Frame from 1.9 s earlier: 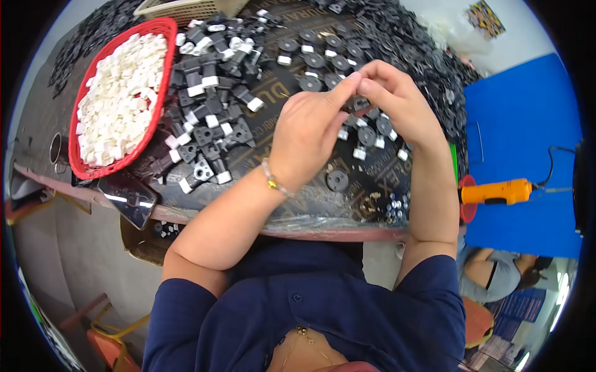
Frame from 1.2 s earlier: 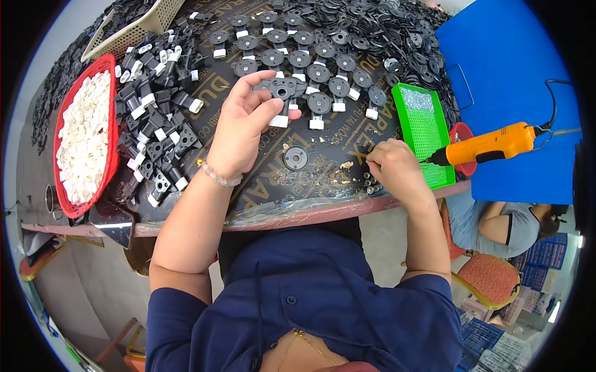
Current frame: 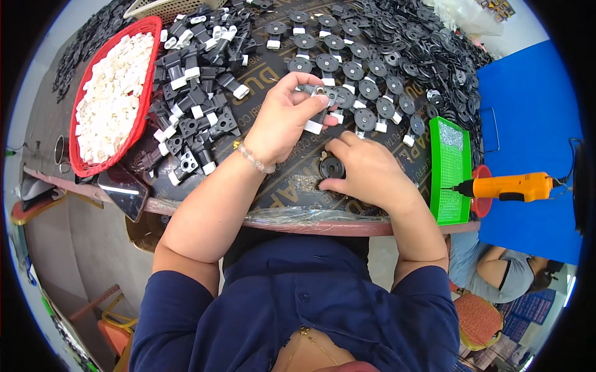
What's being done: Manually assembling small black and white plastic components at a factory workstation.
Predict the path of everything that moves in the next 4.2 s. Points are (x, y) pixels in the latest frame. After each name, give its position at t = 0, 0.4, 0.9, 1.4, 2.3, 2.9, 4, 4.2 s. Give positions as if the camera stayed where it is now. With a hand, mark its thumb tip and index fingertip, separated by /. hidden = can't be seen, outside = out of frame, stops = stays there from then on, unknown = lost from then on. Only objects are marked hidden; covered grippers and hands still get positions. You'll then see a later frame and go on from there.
black bracket with white tip: (319, 103) (322, 105) (316, 110) (323, 121) (330, 136) (340, 100) (241, 55) (244, 56)
black plastic disc: (332, 168) (339, 167) (336, 167) (361, 121) (345, 121) (354, 86) (254, 52) (256, 52)
left hand: (326, 97)/(324, 85) (322, 89)/(323, 84) (321, 92)/(325, 87) (330, 101)/(332, 97) (324, 96)/(340, 108) (343, 113)/(334, 84) (338, 125)/(349, 99) (314, 92)/(301, 40)
right hand: (330, 184)/(335, 151) (344, 181)/(332, 155) (341, 183)/(327, 152) (358, 142)/(360, 103) (347, 139)/(353, 104) (357, 102)/(355, 69) (253, 59)/(246, 50) (304, 57)/(292, 48)

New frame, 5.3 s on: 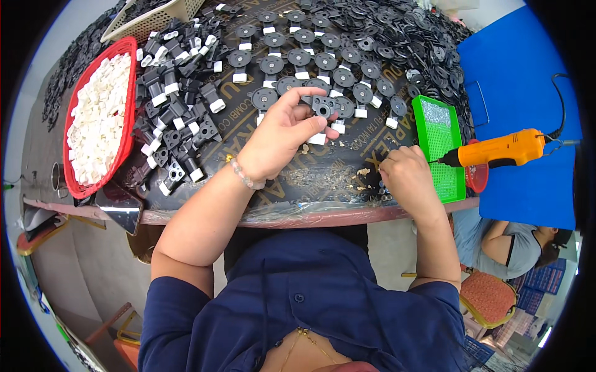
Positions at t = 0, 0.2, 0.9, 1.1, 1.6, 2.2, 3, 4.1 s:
black bracket with white tip: (321, 113) (324, 114) (324, 122) (316, 124) (312, 119) (308, 115) (313, 124) (238, 107)
black plastic disc: hidden hidden hidden hidden hidden (398, 63) (319, 103) (235, 91)
left hand: (325, 119)/(325, 94) (326, 121)/(329, 96) (329, 125)/(333, 106) (325, 115)/(330, 106) (319, 112)/(323, 100) (315, 107)/(318, 96) (303, 99)/(321, 91) (346, 189)/(356, 146)
right hand: (387, 173)/(387, 171) (386, 172)/(387, 172) (360, 114)/(350, 103) (431, 77)/(429, 71) (418, 85)/(424, 84) (410, 62)/(406, 64) (323, 123)/(325, 88) (244, 102)/(232, 80)

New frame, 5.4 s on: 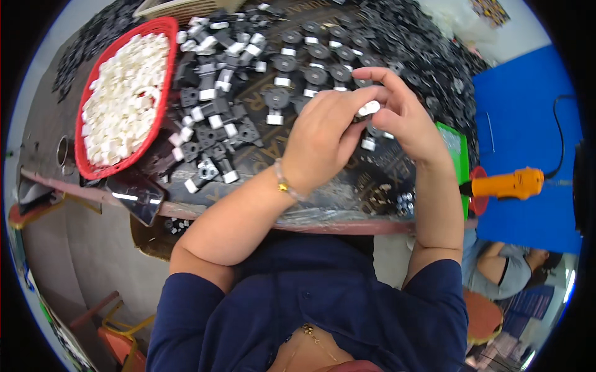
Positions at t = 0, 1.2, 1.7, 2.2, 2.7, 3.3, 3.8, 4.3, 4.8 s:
black bracket with white tip: (367, 111) (360, 136) (361, 139) (351, 137) (348, 128) (353, 120) (354, 139) (356, 143) (304, 154)
black plastic disc: hidden hidden hidden hidden hidden (390, 172) (367, 121) (363, 124) (308, 135)
left hand: (357, 124)/(375, 92) (359, 131)/(363, 110) (364, 150)/(361, 118) (355, 131)/(353, 118) (350, 114)/(349, 108) (340, 107)/(350, 99) (347, 113)/(358, 106) (345, 111)/(359, 107) (253, 138)/(251, 114)
right hand: (374, 115)/(353, 78) (408, 180)/(410, 176) (373, 135)/(369, 130) (432, 110)/(431, 110) (397, 161)/(403, 161) (388, 181)/(391, 165) (356, 136)/(368, 106) (364, 142)/(368, 110) (310, 150)/(306, 121)

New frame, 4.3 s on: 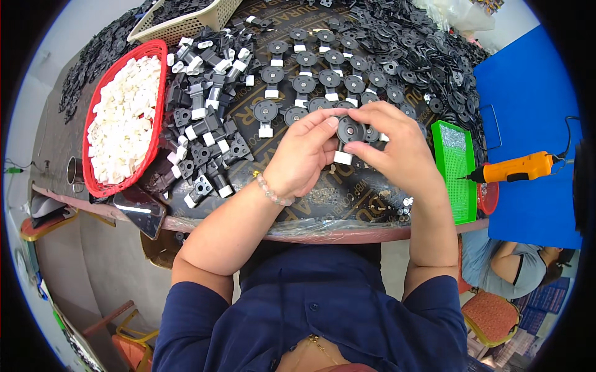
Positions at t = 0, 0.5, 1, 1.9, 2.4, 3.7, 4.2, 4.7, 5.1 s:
black bracket with white tip: (345, 151) (293, 165) (275, 166) stops
black plastic disc: (350, 130) (297, 146) (275, 148) stops
black bracket with white tip: hidden hidden hidden (350, 112) (351, 137) (347, 141) (345, 139) (348, 133) (351, 143)
black plastic disc: hidden hidden hidden hidden hidden hidden hidden (392, 108) (361, 125)
left hand: (331, 118)/(347, 112) (239, 154)/(234, 131) (237, 162)/(231, 144) (365, 130)/(358, 95) (354, 142)/(354, 119) (352, 135)/(354, 122) (349, 133)/(353, 120) (340, 122)/(351, 111) (344, 121)/(354, 113)
right hand: (353, 148)/(355, 114) (301, 160)/(294, 131) (302, 160)/(292, 126) (407, 185)/(409, 184) (384, 151)/(386, 148) (435, 91)/(435, 90) (434, 98)/(436, 95) (406, 108)/(404, 106) (367, 144)/(372, 136)

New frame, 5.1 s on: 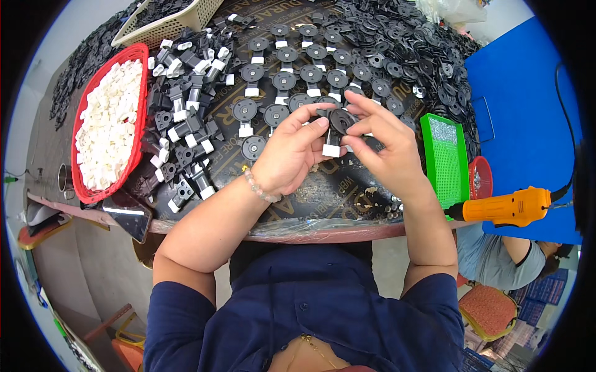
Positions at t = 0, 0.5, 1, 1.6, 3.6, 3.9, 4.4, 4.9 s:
black bracket with white tip: (332, 139) (333, 145) (308, 181) (290, 160) hidden hidden hidden hidden
black plastic disc: (343, 121) (343, 125) (313, 158) (294, 143) hidden hidden hidden hidden
black bracket with white tip: hidden hidden hidden hidden (342, 147) (341, 148) (334, 146) (326, 134)
left hand: (324, 118)/(336, 108) (325, 122)/(337, 109) (293, 177)/(296, 143) (222, 199)/(199, 180) (346, 153)/(345, 127) (346, 150)/(342, 129) (338, 140)/(340, 125) (330, 128)/(333, 114)
right hand: (350, 141)/(354, 132) (349, 145)/(348, 118) (326, 174)/(314, 139) (310, 157)/(300, 129) (362, 149)/(360, 145) (394, 106)/(392, 94) (397, 72)/(395, 62) (402, 130)/(399, 124)

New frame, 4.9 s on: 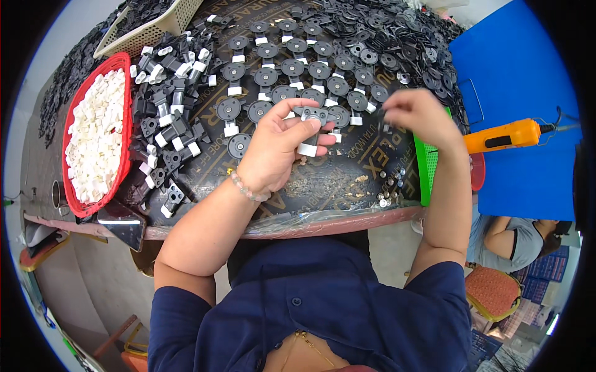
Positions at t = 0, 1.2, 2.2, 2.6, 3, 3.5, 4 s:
black bracket with white tip: (312, 126) (322, 145) (375, 142) stops
black plastic disc: (387, 117) (331, 125) (381, 129) stops
black bracket with white tip: (173, 198) (173, 198) (173, 198) (173, 198) (173, 198) (178, 200) (306, 110)
left hand: (316, 120)/(318, 105) (313, 118)/(327, 110) (318, 123)/(329, 107) (319, 124)/(328, 106) (343, 239)/(358, 214) (182, 216)/(169, 187) (323, 127)/(315, 83)
right hand: (390, 117)/(386, 111) (333, 144)/(336, 107) (378, 141)/(382, 118) (381, 180)/(380, 166) (403, 93)/(414, 67) (413, 146)/(415, 139) (395, 181)/(395, 178)

